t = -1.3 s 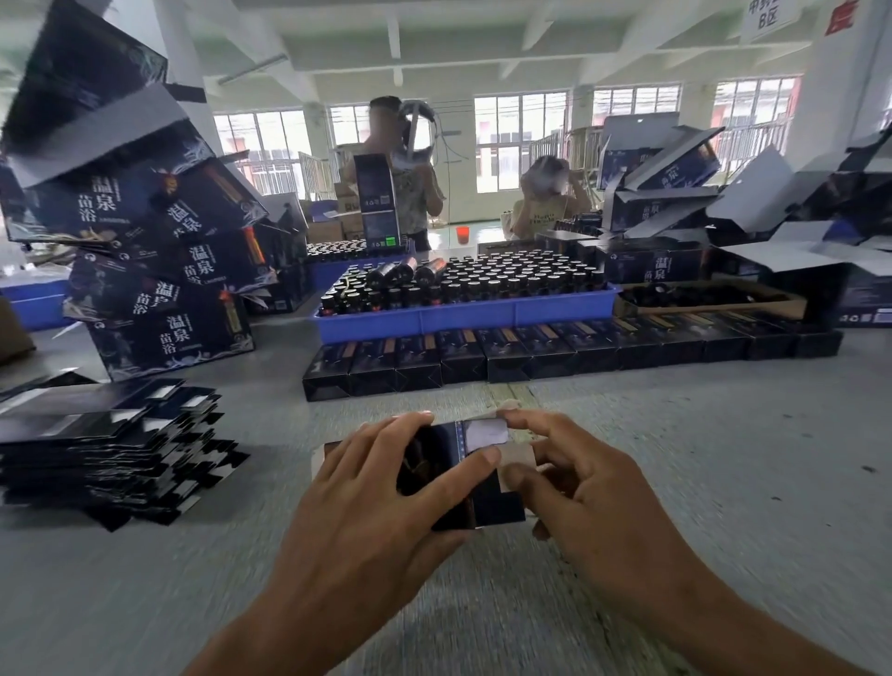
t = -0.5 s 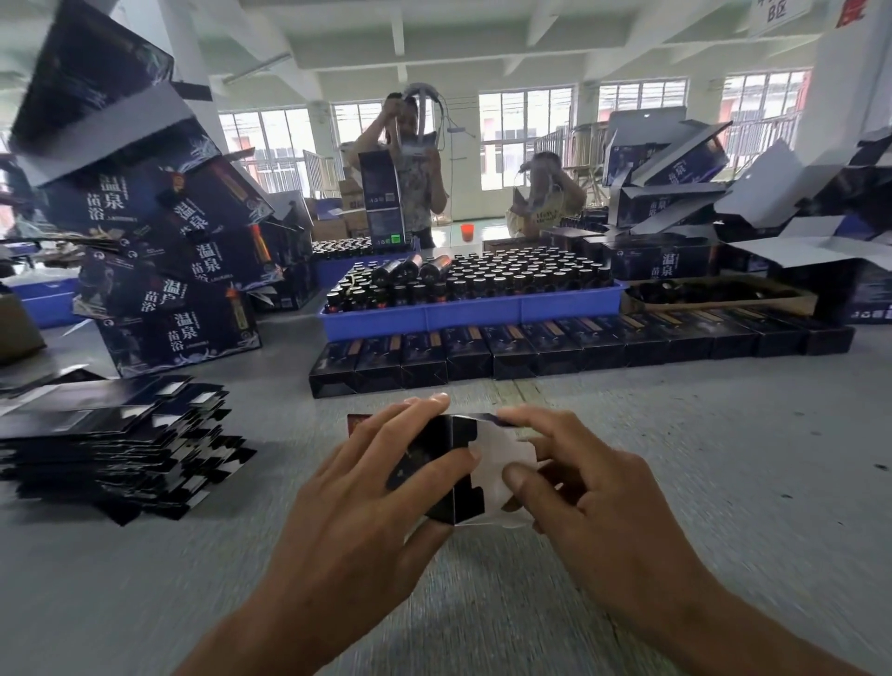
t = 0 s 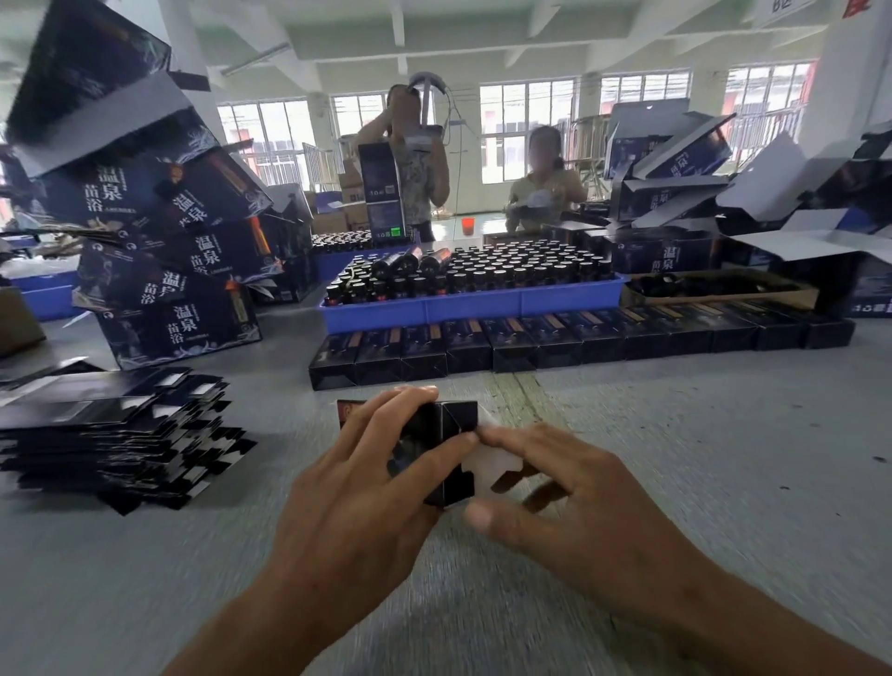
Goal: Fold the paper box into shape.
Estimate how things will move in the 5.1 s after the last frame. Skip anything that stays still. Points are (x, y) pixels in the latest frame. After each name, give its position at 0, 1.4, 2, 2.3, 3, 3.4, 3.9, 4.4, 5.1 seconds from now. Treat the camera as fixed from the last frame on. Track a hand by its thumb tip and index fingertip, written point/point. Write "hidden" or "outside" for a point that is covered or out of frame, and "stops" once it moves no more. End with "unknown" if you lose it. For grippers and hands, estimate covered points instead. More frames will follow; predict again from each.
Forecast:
dark blue paper box: (429, 450) (443, 470) (454, 473) (452, 470) (463, 432) (448, 472) (464, 481) (463, 486) (463, 493)
left hand: (442, 499)/(461, 431) (470, 518)/(457, 402) (481, 521)/(468, 410) (482, 513)/(463, 399) (432, 446)/(390, 381) (417, 445)/(397, 391) (448, 471)/(416, 395) (441, 447)/(438, 408) (425, 440)/(446, 412)
right hand: (468, 513)/(462, 421) (496, 473)/(488, 444) (494, 470)/(495, 457) (493, 466)/(495, 450) (496, 526)/(487, 460) (489, 469)/(498, 416) (519, 457)/(519, 404) (526, 438)/(490, 395) (528, 433)/(510, 383)

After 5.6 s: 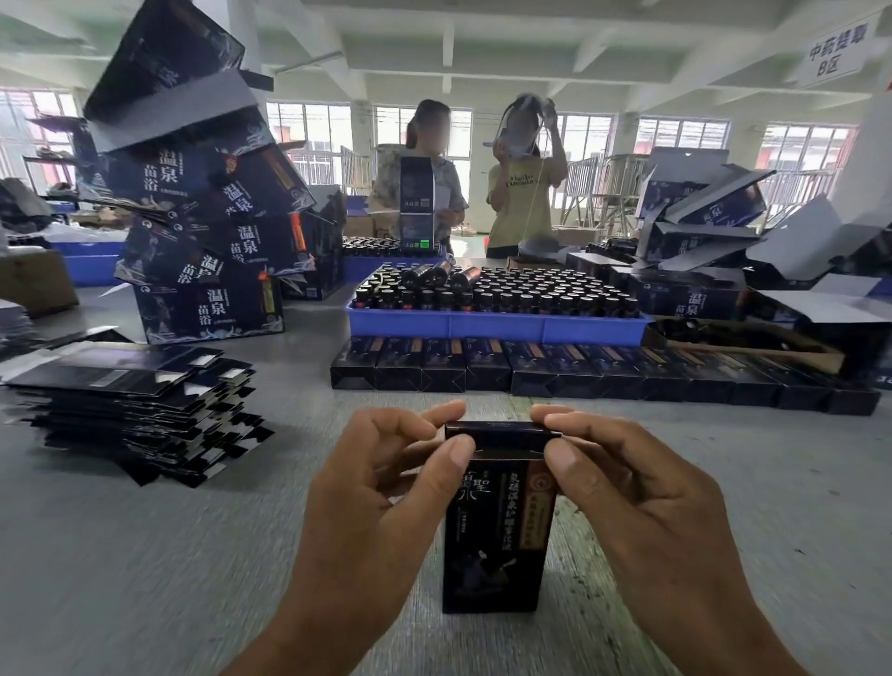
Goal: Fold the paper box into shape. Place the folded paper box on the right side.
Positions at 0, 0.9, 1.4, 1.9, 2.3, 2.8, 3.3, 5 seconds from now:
dark blue paper box: (498, 518) (496, 518) (467, 463) hidden hidden hidden hidden hidden
left hand: (466, 442)/(450, 439) (472, 482)/(478, 435) (436, 470)/(399, 411) unknown
right hand: (571, 462)/(551, 424) (548, 454)/(538, 442) (456, 587)/(480, 455) unknown

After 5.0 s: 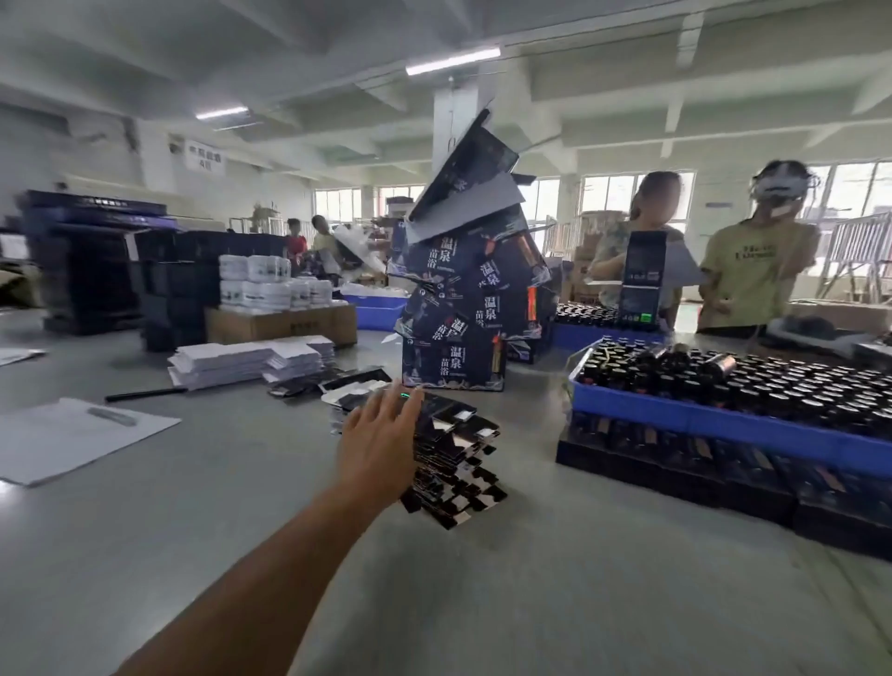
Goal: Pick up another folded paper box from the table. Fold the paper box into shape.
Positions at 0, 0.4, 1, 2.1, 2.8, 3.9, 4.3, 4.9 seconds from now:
dark blue paper box: (411, 404) hidden hidden (735, 659) (784, 671) (797, 665) (778, 648) (799, 661)

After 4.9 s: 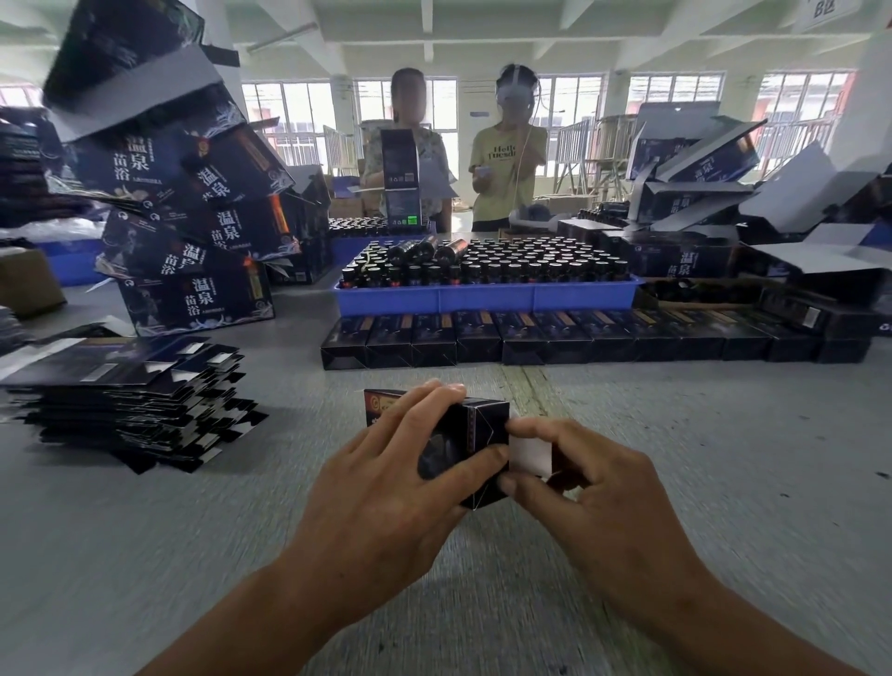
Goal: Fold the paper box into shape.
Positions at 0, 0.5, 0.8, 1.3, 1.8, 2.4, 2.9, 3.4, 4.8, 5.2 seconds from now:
dark blue paper box: (449, 446) (446, 443) (453, 448) (464, 452) (456, 449) (460, 441) (472, 459) (467, 460) (477, 475) (480, 480)
left hand: (459, 504)/(486, 436) (455, 500)/(480, 429) (480, 492)/(473, 387) (490, 497)/(483, 398) (484, 494)/(482, 393) (426, 418)/(414, 366) (458, 458)/(422, 392) (454, 463)/(448, 393) (437, 432)/(456, 405) (440, 430)/(459, 408)
right hand: (497, 481)/(499, 429) (514, 461)/(509, 416) (506, 465)/(501, 437) (508, 455)/(506, 445) (504, 467)/(504, 418) (478, 536)/(485, 467) (526, 458)/(528, 396) (526, 453)/(530, 364) (546, 436)/(542, 391) (546, 406)/(551, 383)

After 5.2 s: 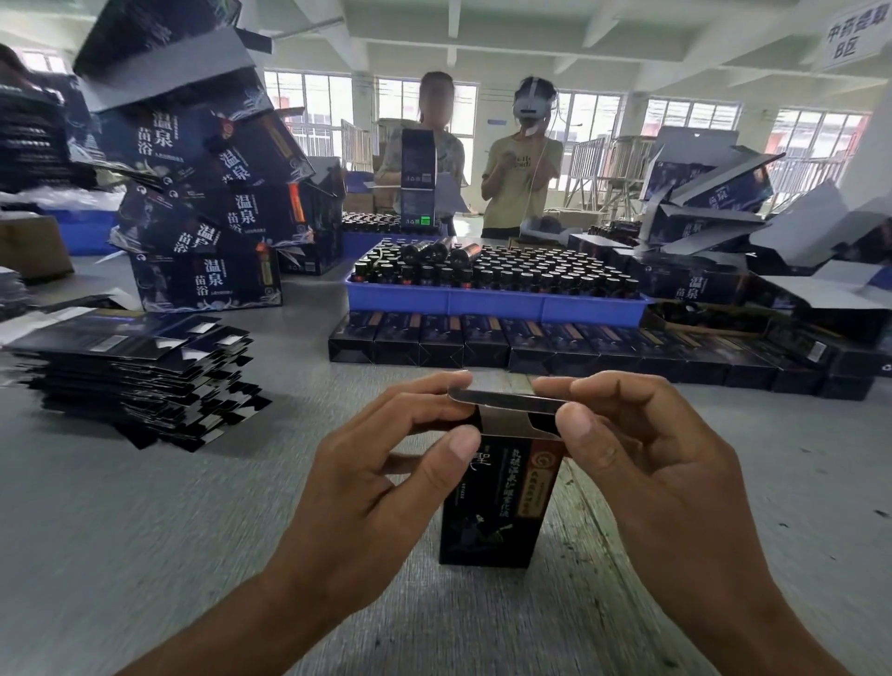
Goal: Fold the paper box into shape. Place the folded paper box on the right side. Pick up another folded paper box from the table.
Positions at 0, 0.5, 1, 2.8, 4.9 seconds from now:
left hand: (460, 429)/(477, 410) (469, 414)/(454, 363) (455, 429)/(476, 394) unknown
right hand: (570, 415)/(575, 392) (574, 434)/(556, 395) (566, 445)/(539, 415) unknown

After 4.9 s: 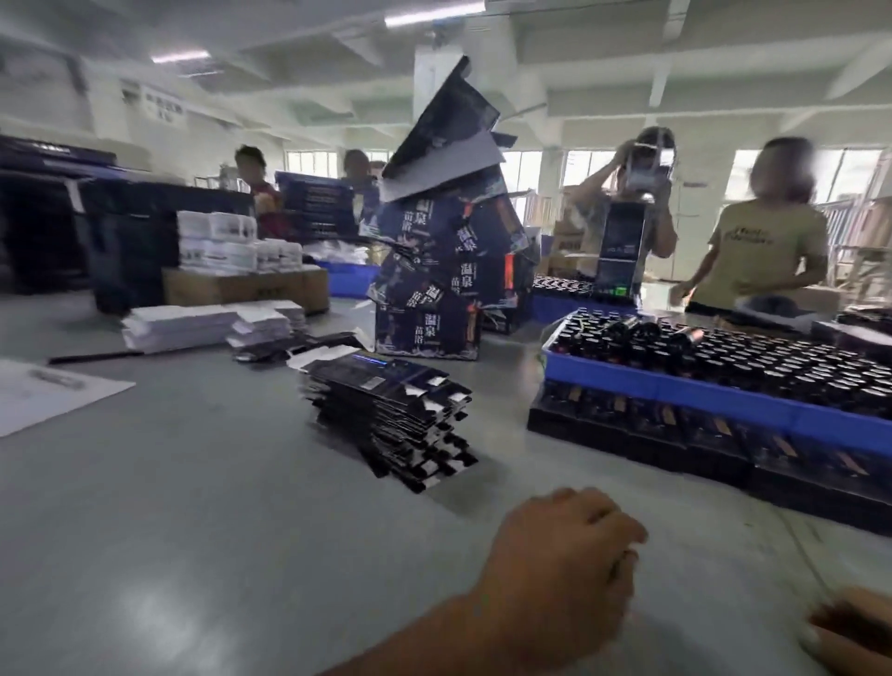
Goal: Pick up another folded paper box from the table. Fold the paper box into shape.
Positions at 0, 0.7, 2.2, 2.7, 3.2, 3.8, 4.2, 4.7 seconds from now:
dark blue paper box: (374, 374) (376, 378) (623, 585) (623, 570) (651, 590) (692, 585) (710, 583) (711, 576)

